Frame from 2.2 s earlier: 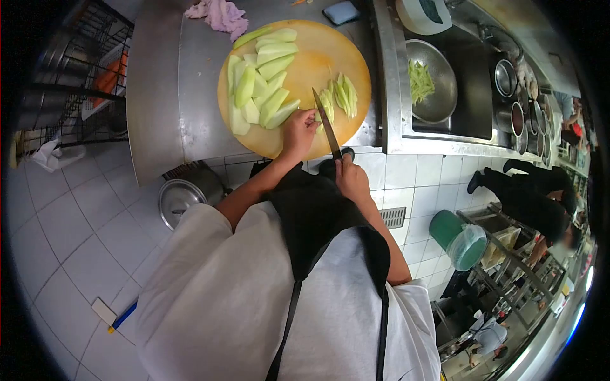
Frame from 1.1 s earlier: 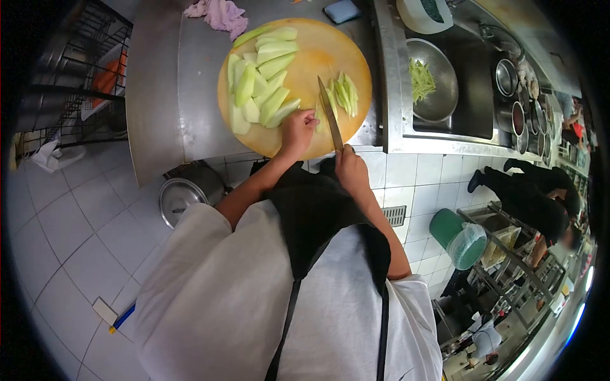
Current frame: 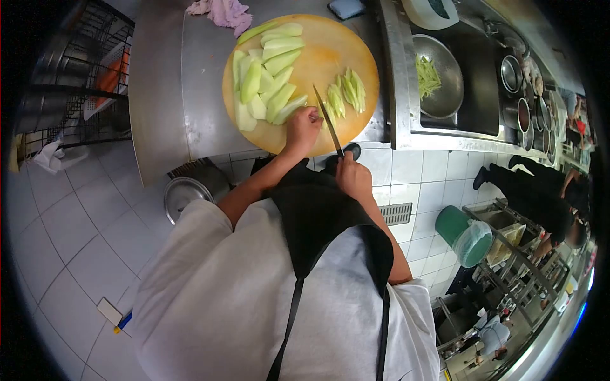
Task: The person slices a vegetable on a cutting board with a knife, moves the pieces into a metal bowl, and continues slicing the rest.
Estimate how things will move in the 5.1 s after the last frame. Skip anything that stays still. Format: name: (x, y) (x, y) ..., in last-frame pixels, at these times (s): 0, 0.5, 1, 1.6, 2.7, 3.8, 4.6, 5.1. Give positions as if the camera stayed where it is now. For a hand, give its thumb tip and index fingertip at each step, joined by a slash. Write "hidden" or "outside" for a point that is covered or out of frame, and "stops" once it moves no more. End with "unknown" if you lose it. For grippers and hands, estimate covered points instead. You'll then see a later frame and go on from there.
kitchen knife with orange handle: (331, 129) (329, 129) (330, 125) (362, 114) (383, 125) (378, 121) (347, 118) (449, 120)
bunch of thin green vegetable strips: (351, 90) (351, 90) (351, 90) (345, 90) (355, 90) (343, 87) (312, 69) (415, 39)
left hand: (321, 119)/(316, 114) (321, 119)/(318, 116) (323, 122)/(319, 114) (336, 94)/(334, 85) (363, 116)/(386, 118) (366, 86)/(340, 64) (341, 70)/(325, 59) (455, 57)/(444, 38)
right hand: (340, 161)/(347, 164) (337, 160)/(344, 162) (339, 152)/(345, 154) (363, 146)/(368, 149) (384, 151)/(399, 150) (381, 142)/(379, 149) (351, 132)/(354, 137) (446, 138)/(443, 144)

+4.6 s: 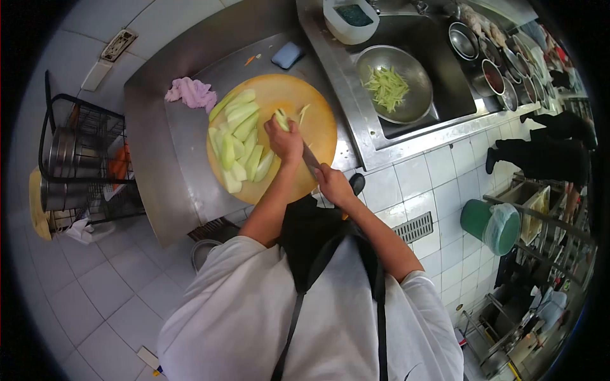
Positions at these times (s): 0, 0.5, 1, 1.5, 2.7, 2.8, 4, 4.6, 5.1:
kitchen knife with orange handle: (310, 159) (394, 125) (398, 161) (332, 130) (318, 169) (319, 168) (442, 159) (340, 163) (368, 154)
bunch of thin green vegetable strips: (282, 121) (360, 56) (388, 88) stops
small bunch of green vegetable strips: hidden (385, 100) (396, 133) (308, 113) (305, 136) (306, 135) (397, 86) hidden hidden
left hand: (289, 120)/(274, 115) (381, 60)/(364, 47) (315, 76)/(314, 73) (303, 120)/(303, 111) (302, 141)/(295, 122) (303, 140)/(296, 122) (385, 74)/(393, 62) (314, 132)/(308, 130) (314, 135)/(312, 130)
right hand: (316, 171)/(322, 174) (396, 144)/(398, 151) (399, 182)/(395, 191) (342, 156)/(348, 156) (324, 181)/(322, 183) (325, 181)/(323, 184) (440, 178)/(435, 179) (349, 187)/(350, 190) (368, 189)/(366, 192)

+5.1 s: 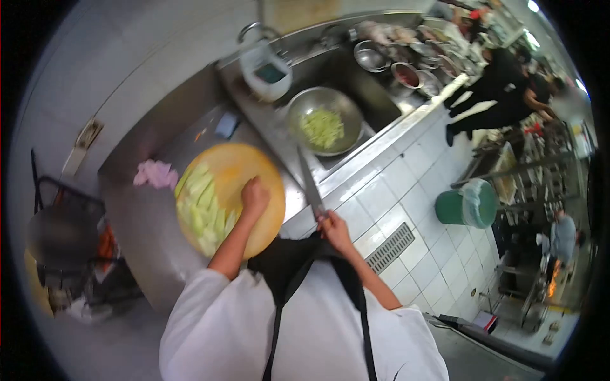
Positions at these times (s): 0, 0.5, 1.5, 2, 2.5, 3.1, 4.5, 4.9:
kitchen knife with orange handle: (311, 188) (334, 183) (297, 205) (297, 196) (296, 203) (288, 207) (284, 201) (283, 201)
pale green vegetable wedge: (231, 224) (239, 214) (258, 192) (262, 191) (256, 196) (260, 193) (265, 190) (265, 190)
left hand: (263, 188)/(260, 183) (250, 121)/(246, 120) (253, 208)/(257, 202) (265, 204)/(259, 196) (260, 198)/(251, 192) (258, 192)/(249, 185) (261, 188)/(252, 179) (262, 186)/(253, 179)
right hand: (320, 217)/(321, 220) (334, 212)/(334, 214) (302, 219)/(306, 219) (307, 215)/(308, 216) (309, 218)/(313, 214) (309, 225)/(309, 219) stops

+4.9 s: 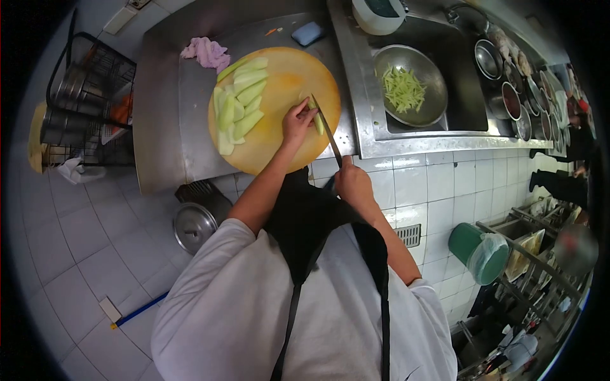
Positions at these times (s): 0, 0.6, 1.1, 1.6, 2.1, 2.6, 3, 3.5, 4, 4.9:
kitchen knife with orange handle: (331, 138) (325, 126) (321, 118) (328, 129) (323, 128) (319, 120) (314, 114) (315, 116) (334, 132) (343, 141)
left hand: (316, 110)/(310, 98) (316, 112)/(310, 99) (315, 110)/(311, 99) (312, 109)/(308, 99) (311, 109)/(308, 101) (311, 110)/(308, 101) (310, 110)/(306, 102) (304, 111)/(300, 106) (308, 116)/(299, 106) (325, 116)/(317, 103)
right hand: (342, 173)/(346, 166) (334, 166)/(338, 161) (329, 152)/(333, 150) (339, 165)/(343, 162) (332, 165)/(337, 162) (328, 158)/(333, 153) (325, 148)/(329, 146) (326, 144)/(331, 142) (346, 164)/(352, 164) (348, 172)/(353, 173)

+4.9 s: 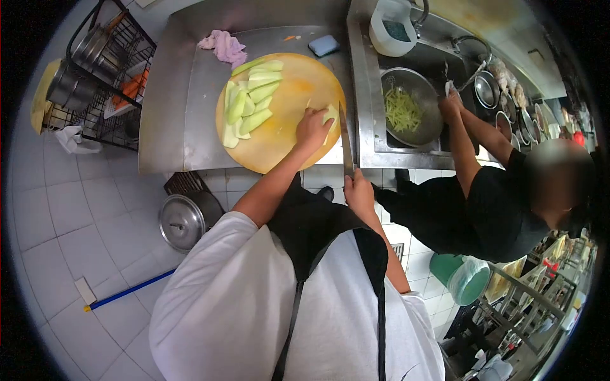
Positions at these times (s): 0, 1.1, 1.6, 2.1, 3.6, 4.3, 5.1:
kitchen knife with orange handle: (346, 148) (331, 149) (322, 151) (319, 147) (306, 124) (312, 125) (354, 136)
pale green vegetable wedge: (329, 118) (301, 124) (303, 125) (303, 125) (301, 127) (302, 120) (311, 126)
left hand: (331, 123)/(326, 110) (293, 132)/(288, 131) (306, 126)/(301, 127) (303, 126)/(301, 126) (305, 127)/(301, 123) (304, 125)/(297, 122) (301, 121)/(308, 115)
right hand: (347, 177)/(352, 179) (339, 178)/(344, 178) (334, 178)/(338, 176) (330, 175)/(334, 174) (318, 154)/(322, 153) (320, 153)/(324, 153) (349, 160)/(353, 167)

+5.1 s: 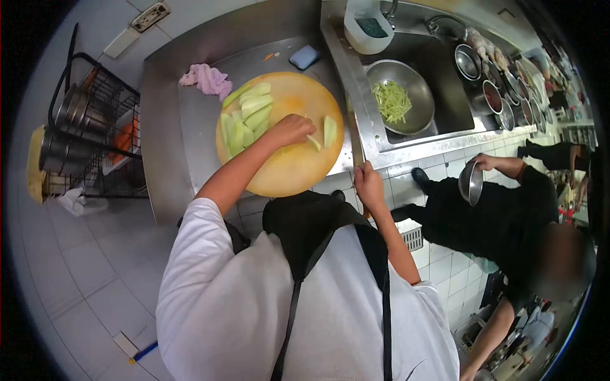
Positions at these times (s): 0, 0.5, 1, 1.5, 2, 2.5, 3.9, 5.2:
kitchen knife with orange handle: (356, 143) (343, 162) (319, 165) (318, 168) (317, 165) (314, 159) (323, 140) (318, 151)
pale green vegetable wedge: (313, 142) (310, 141) (302, 154) (307, 155) (309, 162) (310, 165) (313, 147) (311, 151)
left hand: (303, 139)/(308, 131) (304, 143)/(308, 129) (301, 153)/(296, 143) (306, 152)/(307, 142) (306, 146)/(304, 141) (306, 138)/(303, 133) (310, 153)/(309, 143) (310, 150)/(310, 139)
right hand: (357, 167)/(362, 173) (342, 188)/(348, 192) (323, 198)/(330, 200) (323, 200)/(325, 202) (326, 197)/(330, 198) (324, 192)/(326, 191) (322, 166)/(327, 169) (321, 181)/(325, 183)

